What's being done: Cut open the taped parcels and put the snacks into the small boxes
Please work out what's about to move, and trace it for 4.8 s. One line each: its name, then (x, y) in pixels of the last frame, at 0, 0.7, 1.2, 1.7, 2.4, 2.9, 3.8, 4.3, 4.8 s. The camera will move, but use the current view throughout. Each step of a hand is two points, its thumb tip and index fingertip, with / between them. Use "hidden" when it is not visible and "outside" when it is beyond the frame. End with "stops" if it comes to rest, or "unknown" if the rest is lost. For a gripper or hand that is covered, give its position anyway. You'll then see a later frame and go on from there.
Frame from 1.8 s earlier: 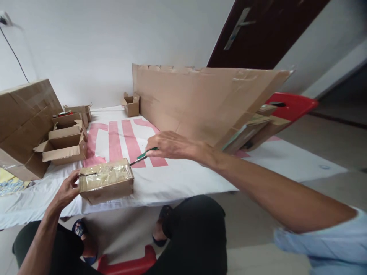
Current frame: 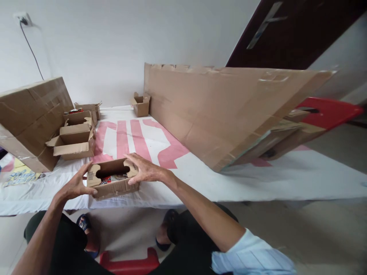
red snack packet: (113, 180) (113, 180) (113, 180) (111, 185) (108, 184) (116, 168) (105, 166) (107, 156) (104, 138)
left hand: (96, 189)/(95, 162) (91, 171)/(88, 177) (104, 187)/(99, 167) (105, 199)/(97, 169) (104, 194)/(98, 167) (102, 189)/(97, 165) (100, 158)/(101, 155) (105, 162)/(106, 156) (96, 144)/(101, 143)
right hand: (128, 185)/(120, 155) (128, 169)/(131, 172) (144, 168)/(142, 171) (126, 186)/(124, 180) (124, 184)/(122, 186) (123, 161)/(125, 164) (112, 158)/(111, 161) (116, 153)/(115, 154) (115, 139)/(113, 140)

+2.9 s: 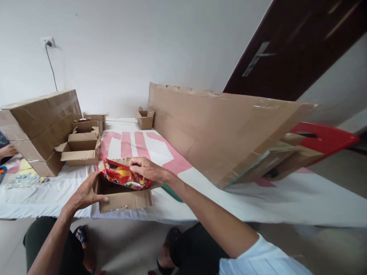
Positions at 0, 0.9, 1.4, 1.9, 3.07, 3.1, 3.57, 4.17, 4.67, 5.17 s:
red snack packet: (126, 175) (116, 172) (118, 164) (116, 146) (116, 147) (116, 147) (117, 143) (89, 134) (85, 162) (83, 162)
left hand: (108, 196)/(104, 172) (110, 165)/(109, 162) (114, 169)/(114, 164) (107, 152)/(110, 151) (110, 149)/(109, 148) (110, 149)/(109, 147) (110, 147)/(110, 145) (86, 136)/(81, 131) (84, 161)/(80, 158) (84, 169)/(75, 161)
right hand: (131, 170)/(133, 173) (122, 165)/(118, 169) (125, 161)/(122, 162) (124, 148)/(122, 149) (121, 145)/(122, 148) (121, 145)/(122, 147) (123, 145)/(121, 148) (124, 152)/(122, 143) (142, 178)/(143, 168) unknown

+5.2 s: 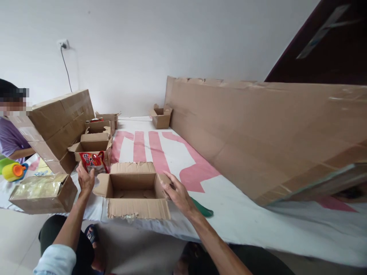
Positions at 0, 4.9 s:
red snack packet: (94, 162) (93, 146)
left hand: (95, 169)/(86, 161) (96, 190)/(92, 180)

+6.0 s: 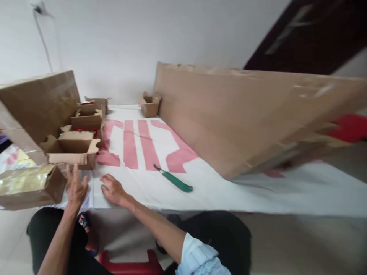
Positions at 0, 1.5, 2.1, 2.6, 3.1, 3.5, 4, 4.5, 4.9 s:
cardboard box with yellowish tape: (31, 187) (45, 187) (117, 185) (118, 186) (125, 185) stops
left hand: (87, 176)/(78, 164) (22, 184)/(16, 191) (97, 189)/(92, 183) (90, 182)/(93, 180) (103, 180)/(105, 176) (105, 179)/(106, 176) (104, 179)/(105, 178) (104, 180)/(106, 177) (104, 176)/(105, 175)
right hand: (104, 187)/(99, 182) (176, 184)/(174, 180) (177, 184)/(175, 178) (165, 187)/(165, 181) (144, 193)/(142, 183) (145, 190)/(150, 175) (117, 206)/(106, 197) (135, 194)/(127, 187) (173, 186)/(174, 183)

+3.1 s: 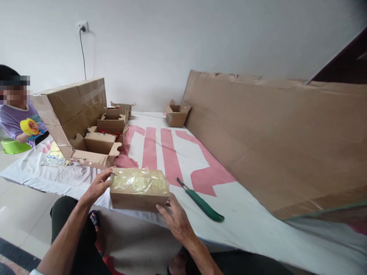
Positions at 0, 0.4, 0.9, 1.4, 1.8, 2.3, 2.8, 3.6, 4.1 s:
green utility knife: (202, 203) (202, 203) (202, 203) (202, 203) (195, 199) (200, 194) (183, 192) (151, 175) (145, 179)
left hand: (119, 180)/(121, 176) (121, 179)/(122, 177) (120, 180)/(121, 179) (120, 180)/(122, 178) (120, 177)/(121, 176) (112, 177)/(117, 176) (115, 177)/(118, 175) (114, 189)/(118, 176) (115, 191)/(119, 178)
right hand: (159, 202)/(158, 192) (161, 200)/(169, 185) (130, 209)/(120, 198) (150, 202)/(143, 192) (194, 203)/(195, 200) (199, 198)/(198, 197) (183, 191)/(179, 195) (153, 177)/(150, 178) (150, 181)/(143, 180)

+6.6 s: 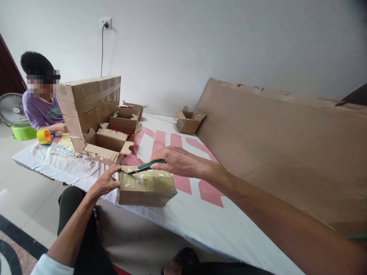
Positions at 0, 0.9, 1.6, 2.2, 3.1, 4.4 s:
green utility knife: (148, 165) (150, 163) (207, 167) (222, 211) stops
cardboard box with yellowish tape: (147, 187) (146, 186) (143, 182) (142, 181) (145, 179) (145, 178)
left hand: (123, 184)/(129, 172) (123, 182)/(129, 170) (126, 179)/(128, 168) (126, 180)/(127, 165) (131, 182)/(129, 157) (133, 183)/(128, 166)
right hand: (147, 166)/(150, 172) (150, 164)/(155, 169) (211, 170)/(203, 171) (194, 190)/(188, 182) (161, 194)/(158, 187) (172, 182)/(171, 182)

